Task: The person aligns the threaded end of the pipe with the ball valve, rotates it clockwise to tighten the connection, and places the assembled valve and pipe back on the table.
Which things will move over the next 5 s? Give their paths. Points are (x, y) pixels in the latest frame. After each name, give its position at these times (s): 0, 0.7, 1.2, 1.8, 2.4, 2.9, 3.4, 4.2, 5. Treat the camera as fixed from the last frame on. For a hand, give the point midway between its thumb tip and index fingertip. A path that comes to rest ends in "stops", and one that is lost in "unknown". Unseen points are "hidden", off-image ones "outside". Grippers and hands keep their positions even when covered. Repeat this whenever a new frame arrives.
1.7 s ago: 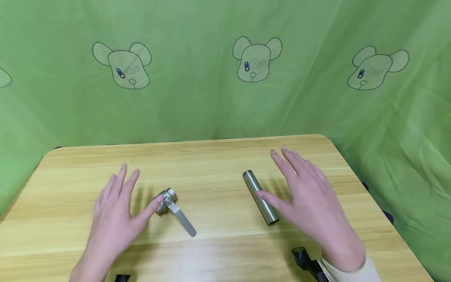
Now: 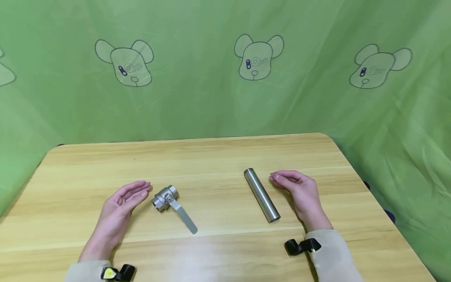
metal ball valve with lever handle: (168, 200) (168, 200) (168, 200) (168, 200) (168, 200) (169, 200) (168, 198) (169, 197) (185, 197)
threaded steel pipe: (262, 195) (262, 195) (262, 195) (262, 195) (262, 195) (260, 194) (256, 194) (255, 184) (240, 186)
left hand: (159, 187) (162, 190) (169, 198) (182, 197) (183, 195) (183, 195) (181, 195) (183, 192) (198, 193)
right hand: (284, 173) (282, 175) (282, 175) (278, 178) (273, 192) (269, 201) (268, 195) (274, 185) (264, 183)

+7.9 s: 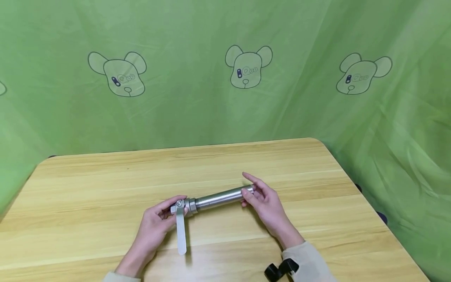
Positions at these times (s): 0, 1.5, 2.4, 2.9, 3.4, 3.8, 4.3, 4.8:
right hand: (253, 183) (252, 186) (250, 190) stops

